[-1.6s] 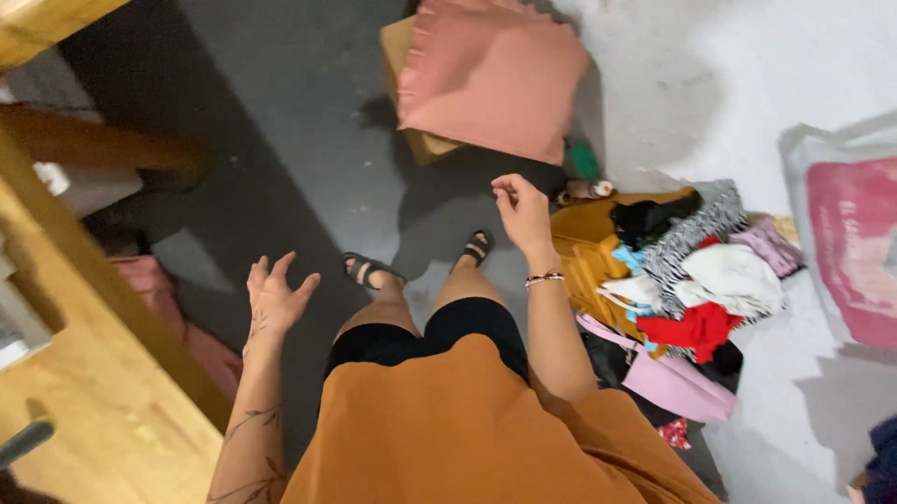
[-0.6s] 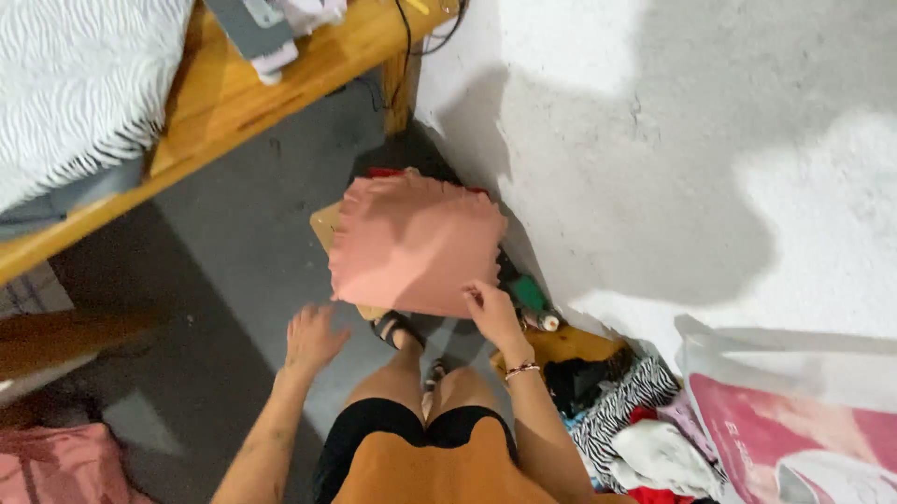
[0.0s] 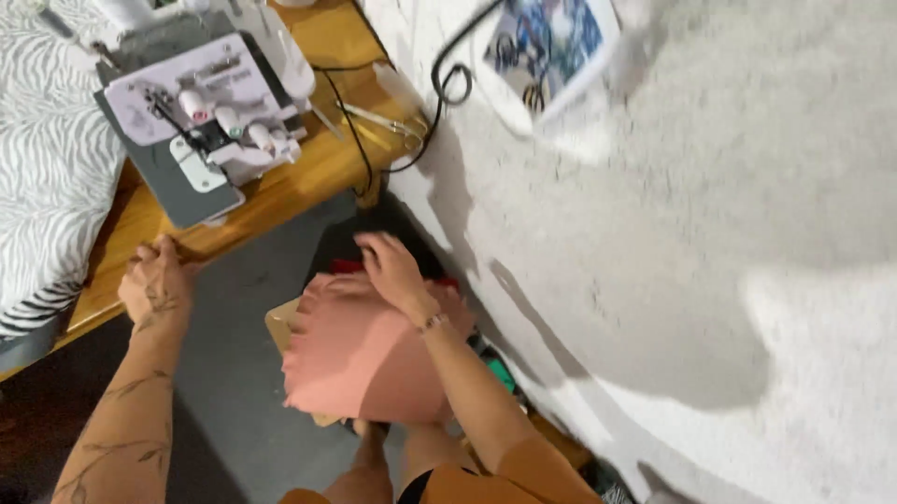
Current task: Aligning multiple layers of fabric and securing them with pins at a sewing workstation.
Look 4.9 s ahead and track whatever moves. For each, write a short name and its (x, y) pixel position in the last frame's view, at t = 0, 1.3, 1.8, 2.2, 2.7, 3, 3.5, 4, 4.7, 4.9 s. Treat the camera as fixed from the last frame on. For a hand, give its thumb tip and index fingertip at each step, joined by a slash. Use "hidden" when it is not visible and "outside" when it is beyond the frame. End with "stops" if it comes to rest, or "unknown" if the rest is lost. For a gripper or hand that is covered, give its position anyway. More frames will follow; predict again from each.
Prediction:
translucent plastic case lid: (397, 87) (397, 87) (397, 87) (397, 87) (397, 81) (383, 86) (290, 440) outside outside outside
left hand: (201, 263)/(166, 251) (194, 267)/(166, 239) (177, 269)/(166, 238) (179, 268)/(162, 237) (197, 265)/(167, 236) (194, 256)/(168, 231) (250, 462)/(258, 430) outside outside outside
right hand: (367, 253)/(357, 242) (298, 109)/(288, 65) (324, 127)/(313, 109) (358, 137)/(366, 103) (402, 102)/(395, 86) (396, 117)/(399, 95) (279, 461)/(283, 434) outside outside outside

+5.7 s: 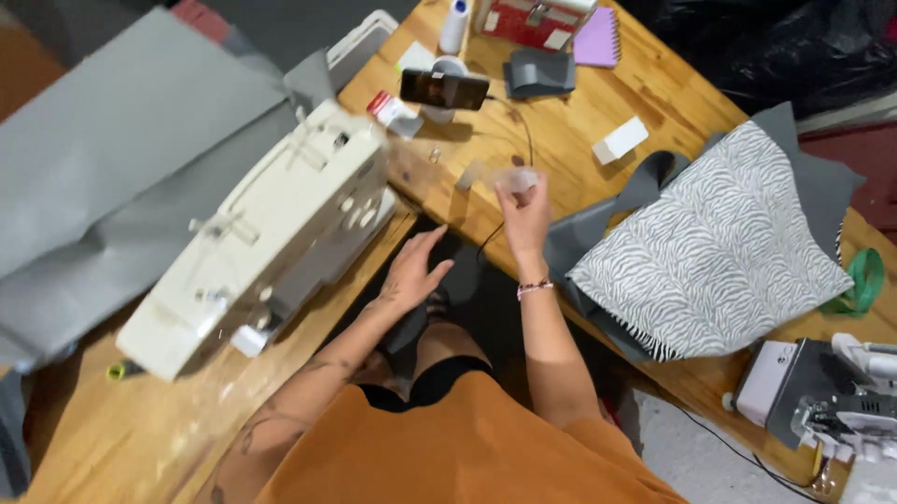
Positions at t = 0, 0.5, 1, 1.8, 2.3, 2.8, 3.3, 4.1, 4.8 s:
translucent plastic case lid: (514, 179) (499, 158) (485, 173) (561, 118) (562, 111) stops
translucent plastic pin case: (469, 176) (476, 176) (477, 180) (549, 127) stops
grey thread spool with yellow core: (123, 371) (123, 371) (123, 371) (123, 371) (123, 371) (123, 371) (123, 371) (226, 267) hidden
left hand: (450, 261)/(446, 227) (481, 188)/(479, 158) (480, 194)/(473, 162) (477, 233)/(478, 220) (366, 309)/(365, 297) (180, 447)/(176, 429) (147, 427)/(123, 402) (233, 283)/(236, 259) (227, 278)/(212, 256)
right hand: (495, 183)/(525, 169) (485, 169)/(504, 151) (480, 182)/(489, 165) (540, 130)/(558, 124) (541, 106)/(563, 100) (101, 338)/(142, 335) (129, 404)/(112, 356) (278, 364)/(278, 345) (380, 190)/(377, 182)

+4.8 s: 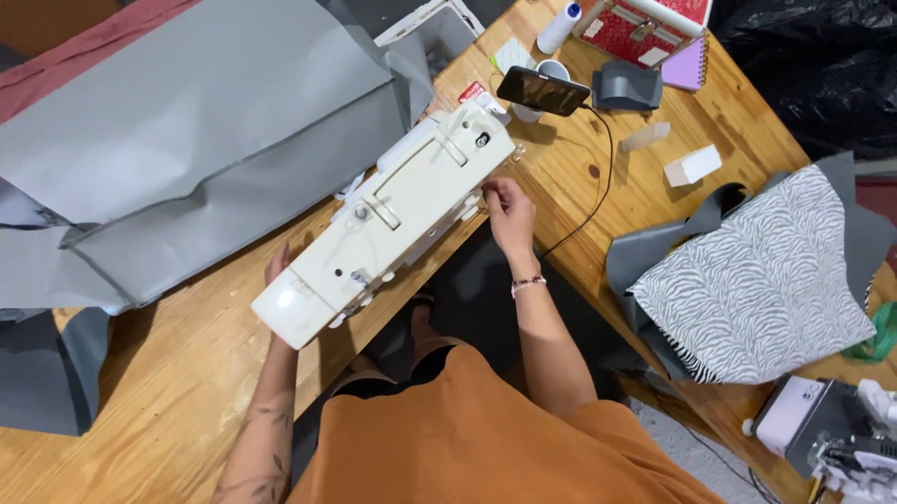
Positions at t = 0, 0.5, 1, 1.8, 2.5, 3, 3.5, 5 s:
white sewing machine: (385, 224) (385, 224) (385, 224) (385, 224) (385, 224) (392, 226) (392, 221) (377, 204)
grey thread spool with yellow core: hidden hidden (206, 267) (587, 179) (576, 178) stops
large light grey fabric piece: (203, 147) (203, 147) (203, 147) (203, 147) (203, 147) (212, 159) (168, 191) (147, 265)
dark grey fabric with straps: (49, 371) (49, 371) (49, 371) (49, 371) (49, 371) (49, 371) (18, 426) hidden
left hand: (318, 256)/(303, 232) (336, 242)/(327, 215) (256, 274)/(221, 260) (428, 279)/(420, 266) (221, 290)/(217, 272) (298, 183)/(256, 115) (227, 194)/(194, 165) (225, 170)/(267, 173)
right hand: (490, 194)/(487, 185) (485, 186)/(483, 174) (520, 199)/(516, 191) (561, 177)/(581, 171) (536, 161)/(539, 149) (503, 138)/(486, 123) (504, 133)/(490, 121) (533, 173)/(515, 164)

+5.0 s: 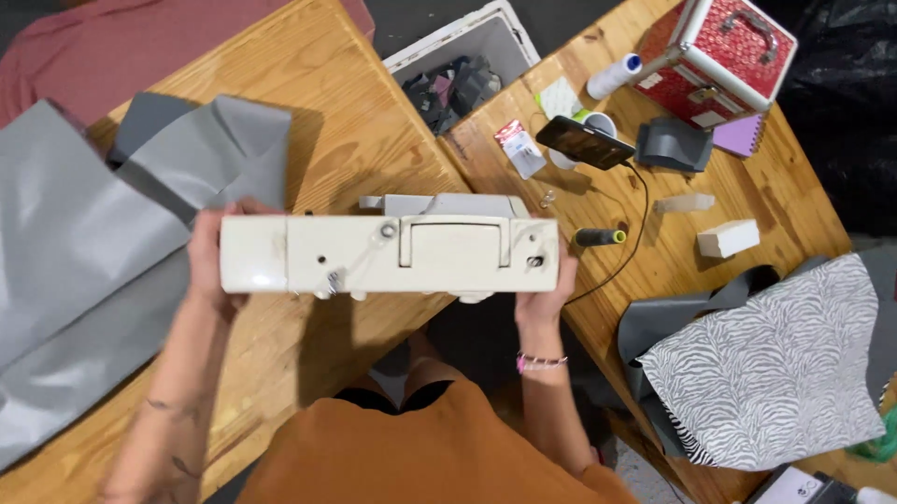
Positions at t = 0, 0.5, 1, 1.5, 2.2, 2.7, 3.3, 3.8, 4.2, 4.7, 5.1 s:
translucent plastic case lid: (694, 203) (694, 203) (694, 203) (694, 203) (694, 203) (694, 203) (694, 203) (694, 203) (686, 210) (531, 363) (387, 371)
translucent plastic pin case: (670, 204) (670, 204) (670, 204) (670, 204) (670, 204) (670, 204) (670, 204) (670, 204) (662, 208) (488, 343) (376, 347)
white sewing machine: (390, 252) (390, 223) (426, 179) (430, 165) (441, 195) stops
left hand: (235, 205)/(280, 206) (290, 103)/(327, 134) (374, 31)/(388, 72) (376, 18)/(387, 58) (243, 198)/(230, 171) (308, 332)/(305, 310) (442, 315)/(444, 311) (492, 348)/(493, 345) (512, 355)/(516, 352) (499, 366)/(509, 327) (390, 388)/(385, 359)
right hand: (560, 251)/(542, 236) (558, 299)/(549, 267) (553, 303)/(559, 269) (535, 298)/(544, 274) (533, 291)/(563, 290) (495, 324)/(500, 331) (604, 332)/(605, 328) (675, 250)/(703, 243) (693, 215)/(715, 204) (537, 382)/(556, 358) (384, 400)/(386, 373)

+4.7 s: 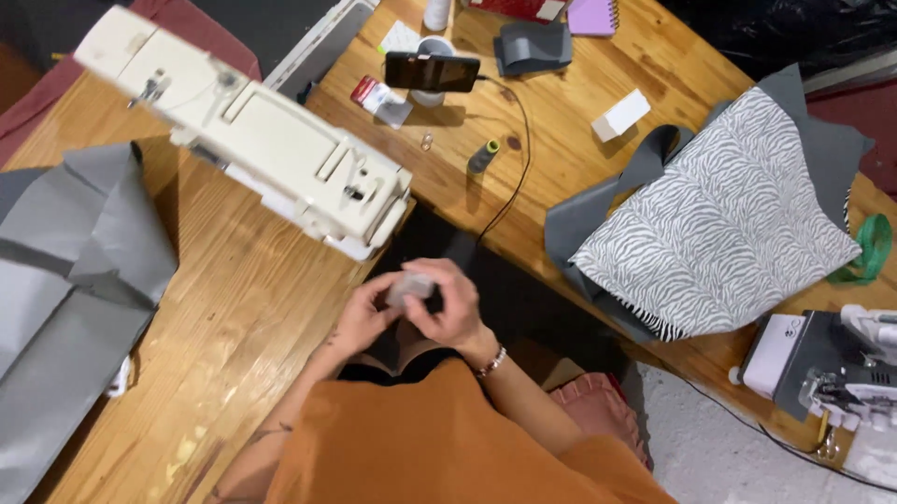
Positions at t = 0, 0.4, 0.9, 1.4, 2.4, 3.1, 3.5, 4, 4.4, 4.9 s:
translucent plastic case lid: (413, 287) (264, 341) (184, 316) hidden hidden hidden hidden hidden hidden hidden
translucent plastic pin case: (401, 294) (300, 337) (242, 358) (251, 374) (229, 343) (219, 345) (217, 343) (210, 344) (217, 346) (220, 345)
left hand: (410, 309)/(407, 269) (302, 364)/(288, 338) (222, 389)/(205, 370) (228, 415)/(212, 392) (167, 395)/(155, 373) (197, 379)/(181, 356) (206, 369)/(187, 348) (195, 378)/(176, 360) (202, 377)/(184, 360) (205, 378)/(187, 360)
right hand: (405, 297)/(416, 267) (250, 362)/(240, 335) (167, 342)/(156, 312) (232, 212)/(219, 196) (246, 335)/(235, 322) (203, 348)/(186, 349) (196, 343)/(180, 345) (262, 263)/(259, 254) (272, 276)/(259, 274) (267, 279)/(257, 276)

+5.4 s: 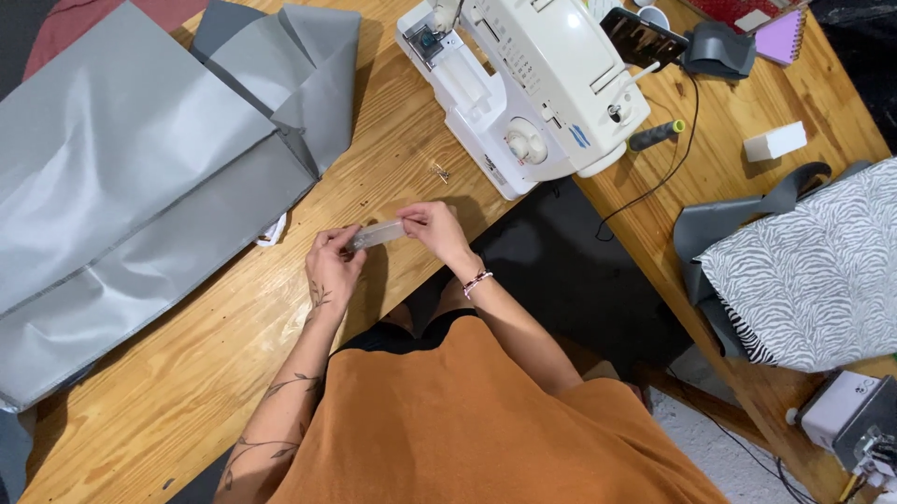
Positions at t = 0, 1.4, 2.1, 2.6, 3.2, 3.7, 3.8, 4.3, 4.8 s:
translucent plastic case lid: hidden (415, 107) (394, 206) (382, 217) (413, 100) (429, 103) stops
translucent plastic pin case: (377, 234) (353, 218) (370, 232) (365, 226) (418, 116) (443, 119) stops
large light grey fabric piece: (140, 189) (140, 189) (140, 189) (140, 189) (84, 218) (69, 216) (47, 227) (26, 291) (190, 470)
left hand: (362, 254)/(358, 228) (353, 242)/(343, 223) (362, 253)/(356, 222) (395, 248)/(346, 181) (301, 157)/(251, 127) (233, 131)/(219, 128) (163, 119)/(150, 118) outside outside
right hand: (402, 225)/(395, 212) (426, 134)/(420, 103) (401, 211)/(387, 201) (375, 237)/(359, 218) (409, 142)/(405, 120) (378, 200)/(368, 194) (375, 209)/(365, 205) (336, 204)/(326, 202) (267, 187)/(238, 171)

